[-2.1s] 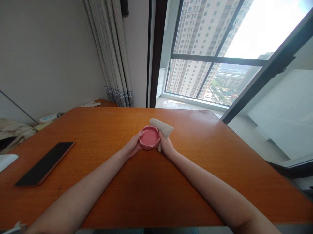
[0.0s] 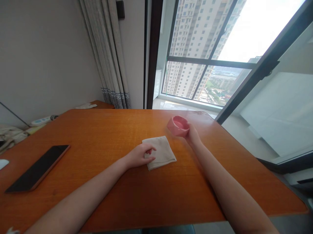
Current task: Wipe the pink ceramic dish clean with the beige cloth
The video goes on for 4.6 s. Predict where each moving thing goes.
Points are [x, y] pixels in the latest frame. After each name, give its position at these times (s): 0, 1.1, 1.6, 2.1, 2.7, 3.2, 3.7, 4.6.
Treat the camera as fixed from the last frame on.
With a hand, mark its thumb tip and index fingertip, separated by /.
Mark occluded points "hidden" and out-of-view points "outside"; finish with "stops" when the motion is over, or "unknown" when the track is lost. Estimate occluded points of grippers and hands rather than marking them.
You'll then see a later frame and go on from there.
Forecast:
pink ceramic dish: [179, 126] [195, 130] stops
beige cloth: [159, 152] [159, 153] [160, 153] [150, 143] [149, 133] [150, 134] [150, 134] [143, 135]
left hand: [155, 159]/[156, 152] [154, 158]/[155, 160] [153, 152]/[153, 154] [129, 130]/[130, 131] [131, 135]/[128, 136] [128, 135]/[129, 130] [134, 136]/[130, 132] [119, 131]/[120, 128]
right hand: [187, 124]/[182, 123] [205, 127]/[200, 129] [209, 125]/[207, 123] [151, 157]/[147, 149] [166, 136]/[167, 129] [170, 135]/[168, 133] [165, 140]/[164, 134] [158, 145]/[158, 138]

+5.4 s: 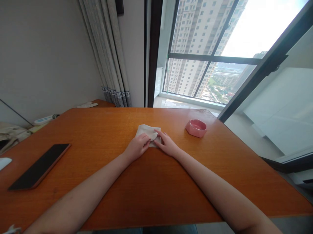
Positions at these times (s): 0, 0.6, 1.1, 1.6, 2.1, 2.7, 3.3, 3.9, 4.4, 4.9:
pink ceramic dish: [196, 128] [196, 128] [196, 128] [196, 128] [196, 128] [196, 128] [196, 128] [195, 128] [173, 127] [154, 137]
beige cloth: [149, 135] [152, 136] [169, 148] [215, 159] stops
left hand: [150, 143]/[151, 144] [149, 143]/[149, 135] [149, 148]/[151, 141] [148, 148]/[151, 141] [149, 157]/[153, 157] [151, 158]/[153, 160] [152, 151]/[154, 150] [152, 151]/[154, 152] [152, 149]/[155, 146] [154, 149]/[152, 142]
right hand: [154, 142]/[153, 133] [160, 138]/[159, 132] [172, 156]/[166, 143] [217, 162]/[204, 150] [149, 153]/[140, 144] [149, 154]/[141, 145] [164, 136]/[161, 124] [192, 133]/[195, 132] [174, 136]/[176, 135] [156, 149]/[159, 148]

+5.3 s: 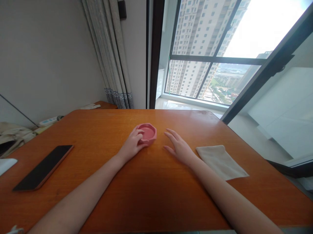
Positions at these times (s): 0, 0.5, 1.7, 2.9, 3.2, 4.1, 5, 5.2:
pink ceramic dish: [146, 134] [116, 128] [117, 128] [117, 128] [117, 128] [155, 140] stops
beige cloth: [221, 162] hidden [112, 160] [93, 157] [93, 157] [93, 157] [96, 157] [105, 157]
left hand: [146, 144]/[143, 142] [120, 133]/[115, 134] [115, 157]/[113, 157] [160, 154]/[162, 153] [129, 131]/[128, 123] [158, 151]/[155, 148] [90, 152]/[85, 150] unknown

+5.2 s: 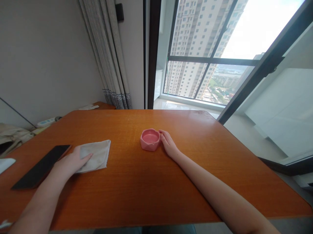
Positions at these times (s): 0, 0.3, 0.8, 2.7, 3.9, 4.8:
beige cloth: [101, 155] [121, 154] [171, 129] [156, 139] [155, 142] [152, 142]
right hand: [162, 135]/[159, 131] [159, 140]/[158, 128] [168, 133]/[165, 128] [152, 146]/[153, 147] stops

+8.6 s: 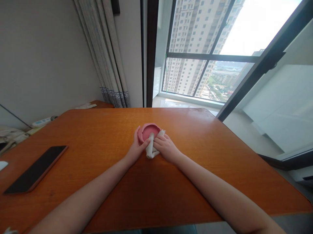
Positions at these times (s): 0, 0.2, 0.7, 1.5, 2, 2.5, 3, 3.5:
beige cloth: [154, 144] [152, 145] [151, 147] [152, 146] [160, 133] [150, 145] [155, 140] [157, 144]
left hand: [147, 138]/[139, 127] [144, 137]/[140, 126] [143, 137]/[140, 126] [146, 138]/[141, 128] [145, 137]/[144, 131] [144, 136]/[141, 132] [144, 135]/[144, 130] unknown
right hand: [153, 146]/[151, 146] [153, 147]/[149, 145] [153, 149]/[149, 146] [153, 148]/[150, 147] [162, 141]/[158, 132] [152, 153]/[145, 140] [154, 149]/[149, 139] [154, 147]/[153, 143]

